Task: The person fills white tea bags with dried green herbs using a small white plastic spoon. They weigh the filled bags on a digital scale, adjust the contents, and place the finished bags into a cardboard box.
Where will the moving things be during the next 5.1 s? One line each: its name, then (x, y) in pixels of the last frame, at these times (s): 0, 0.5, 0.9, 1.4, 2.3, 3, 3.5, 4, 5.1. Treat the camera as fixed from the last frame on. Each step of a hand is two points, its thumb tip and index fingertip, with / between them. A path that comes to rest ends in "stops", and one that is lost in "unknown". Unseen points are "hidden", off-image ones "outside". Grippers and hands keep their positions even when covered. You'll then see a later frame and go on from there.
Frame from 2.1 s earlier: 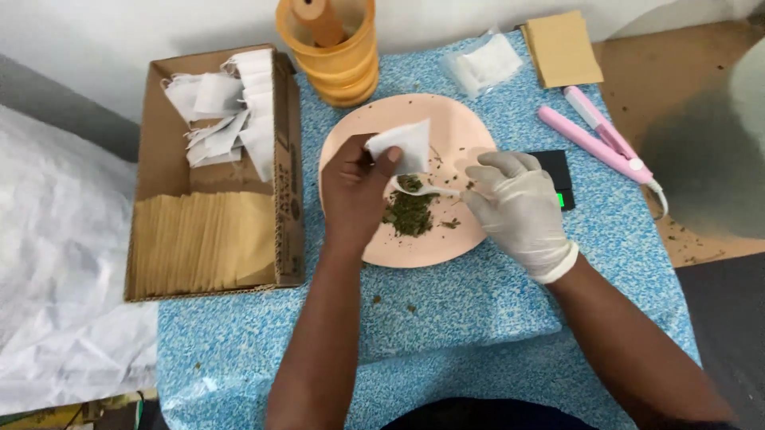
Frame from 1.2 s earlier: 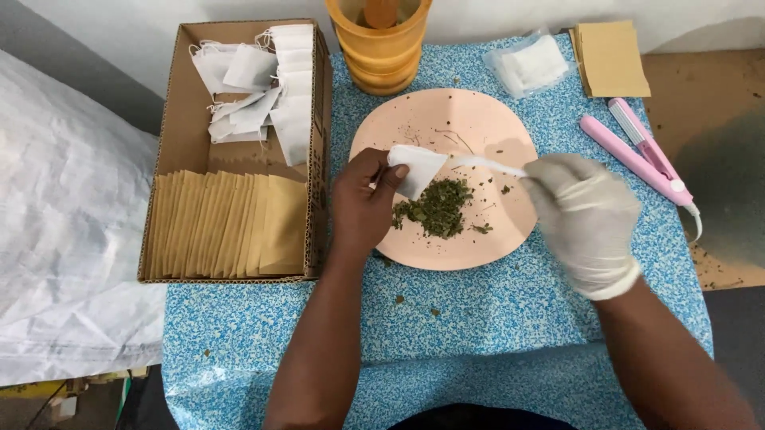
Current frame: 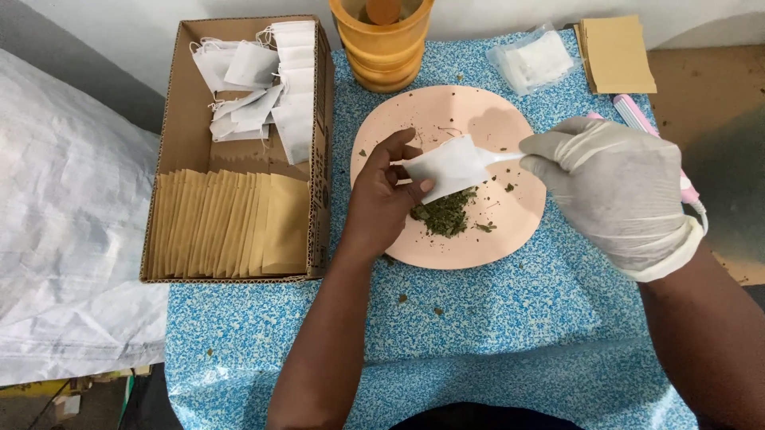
white tea bag: (447, 168) (455, 169) (455, 168) (455, 168) (450, 166) (454, 168) (449, 168) (443, 166) (425, 142)
small white plastic spoon: (504, 156) (504, 161) (505, 162) (505, 164) (509, 162) (503, 170) (514, 167) (520, 164) (515, 161)
left hand: (429, 183)/(413, 136) (432, 185)/(416, 144) (432, 186)/(418, 149) (431, 186)/(422, 155) (426, 181)/(415, 150) (429, 182)/(417, 151) (424, 179)/(412, 148) (419, 177)/(406, 145) (409, 167)/(391, 137)
right hand: (530, 153)/(530, 156) (527, 155)/(526, 159) (526, 165)/(522, 158) (527, 162)/(520, 164) (529, 167)/(524, 161) (520, 174)/(513, 166) (530, 173)/(527, 158) (540, 171)/(535, 162) (539, 169)/(540, 157)

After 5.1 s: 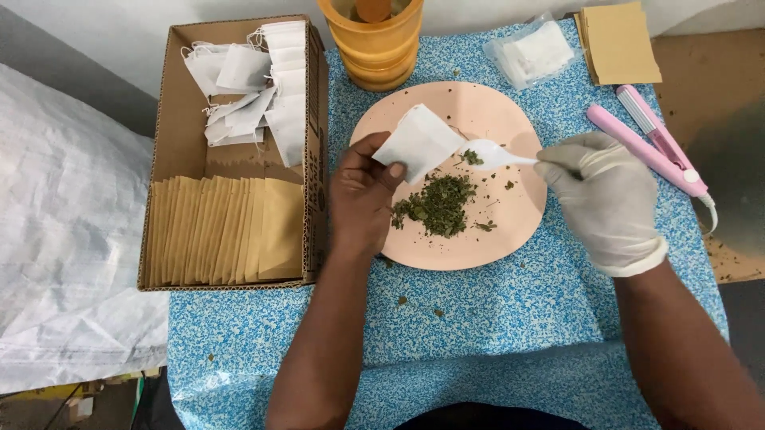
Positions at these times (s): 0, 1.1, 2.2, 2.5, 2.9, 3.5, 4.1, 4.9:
white tea bag: (418, 142) (458, 165) (429, 155) (431, 156) stops
small white plastic spoon: (512, 159) hidden (511, 183) stops
left hand: (403, 168)/(384, 137) (461, 188)/(452, 168) (438, 176)/(428, 162) (429, 178)/(427, 166) (433, 178)/(430, 166) (433, 180)/(430, 167) (445, 179)/(436, 172) (443, 181)/(435, 169)
right hand: (537, 167)/(538, 154) (474, 175)/(474, 168) (648, 178)/(608, 172) (626, 185)/(601, 171) (620, 185)/(600, 175) (622, 181)/(603, 172) (683, 198)/(644, 161) (652, 191)/(633, 167)

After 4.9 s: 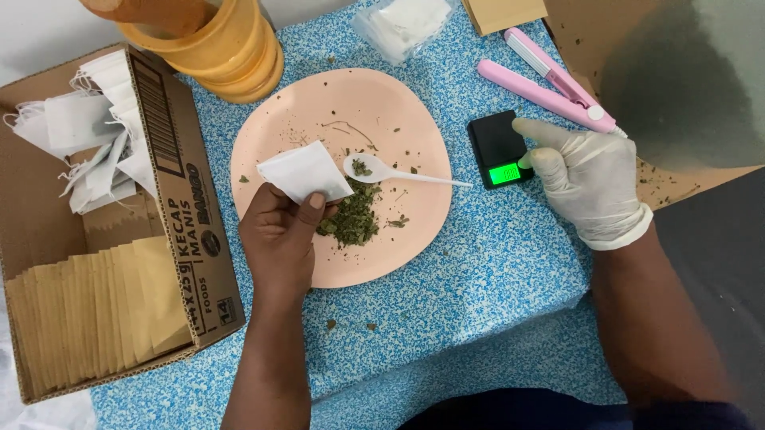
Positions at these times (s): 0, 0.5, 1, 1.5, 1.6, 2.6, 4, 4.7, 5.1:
white tea bag: (305, 172) (338, 182) (374, 196) (418, 183) (476, 128) (504, 125) stops
left hand: (319, 196)/(311, 184) (349, 206)/(337, 180) (384, 223)/(368, 185) (384, 222)/(373, 199) (364, 211)/(357, 196) (346, 205)/(337, 189) (334, 199)/(327, 182) stops
right hand: (537, 152)/(522, 125) (552, 142)/(544, 99) (413, 225)/(406, 189) (439, 196)/(436, 180) (481, 156)/(482, 137) (526, 138)/(521, 92) (552, 107)/(545, 90) stops

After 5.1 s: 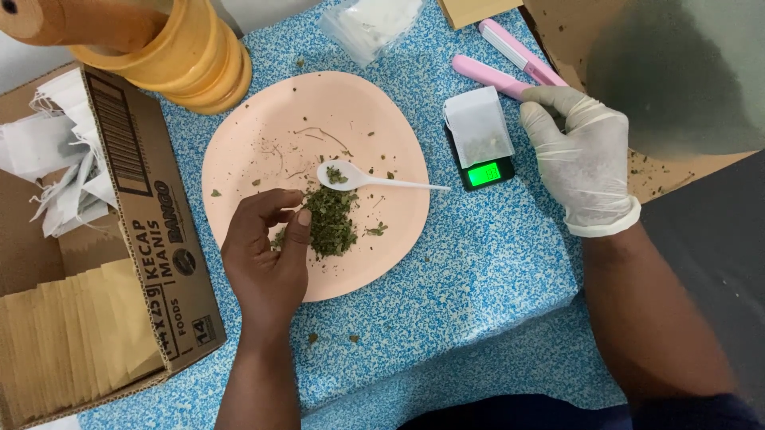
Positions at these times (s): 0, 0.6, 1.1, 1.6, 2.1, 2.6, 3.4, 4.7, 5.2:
white tea bag: (478, 125) (477, 126) (479, 123) (467, 119) (393, 188) (324, 169) (328, 173) stops
left hand: (302, 215)/(293, 198) (300, 215)/(294, 198) (301, 215)/(293, 197) (325, 221)/(319, 199) (388, 206)/(380, 177) (316, 178)/(309, 168) (314, 183)/(310, 174) (323, 183)/(315, 171) (323, 183)/(315, 171)
right hand: (526, 104)/(517, 88) (498, 129)/(507, 100) (500, 129)/(502, 92) (493, 140)/(510, 109) (434, 204)/(436, 178) (513, 154)/(484, 105) (482, 150)/(474, 115) (516, 144)/(505, 115) (507, 148)/(500, 117)

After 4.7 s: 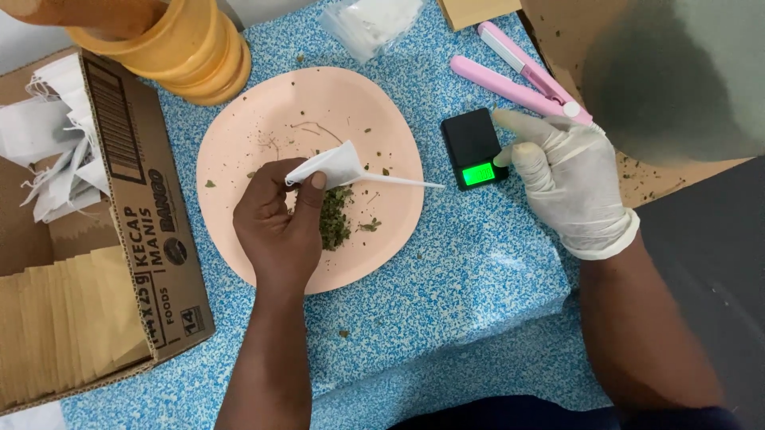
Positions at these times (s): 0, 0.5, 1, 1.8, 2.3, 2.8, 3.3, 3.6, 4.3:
white tea bag: (326, 166) (328, 166) (384, 190) (479, 115) (474, 122) stops
left hand: (316, 176)/(309, 163) (317, 176)/(310, 164) (372, 201)/(366, 187) (354, 190)/(342, 161) (352, 189)/(341, 164) stops
right hand: (508, 143)/(499, 116) (500, 148)/(494, 118) (411, 213)/(403, 178) (490, 144)/(494, 96) (488, 140)/(492, 92) (487, 143)/(498, 105) (508, 115)/(506, 89) stops

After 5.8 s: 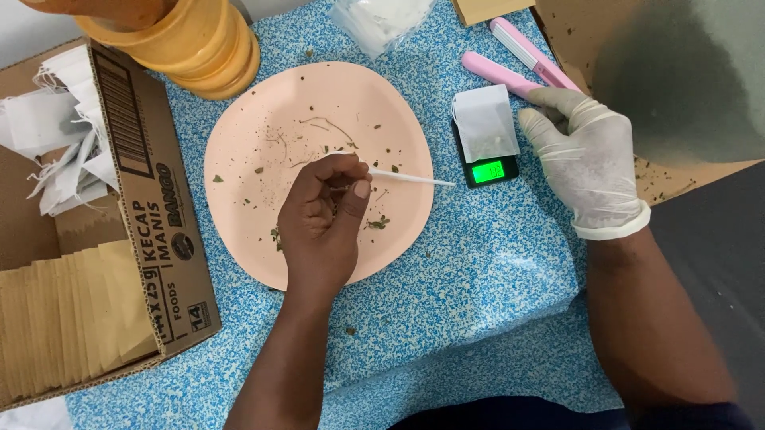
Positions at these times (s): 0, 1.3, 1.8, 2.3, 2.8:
right hand: (522, 112)/(520, 87) (519, 120)/(519, 91) (519, 120)/(518, 92) (504, 128)/(512, 101) (504, 125)/(511, 85)

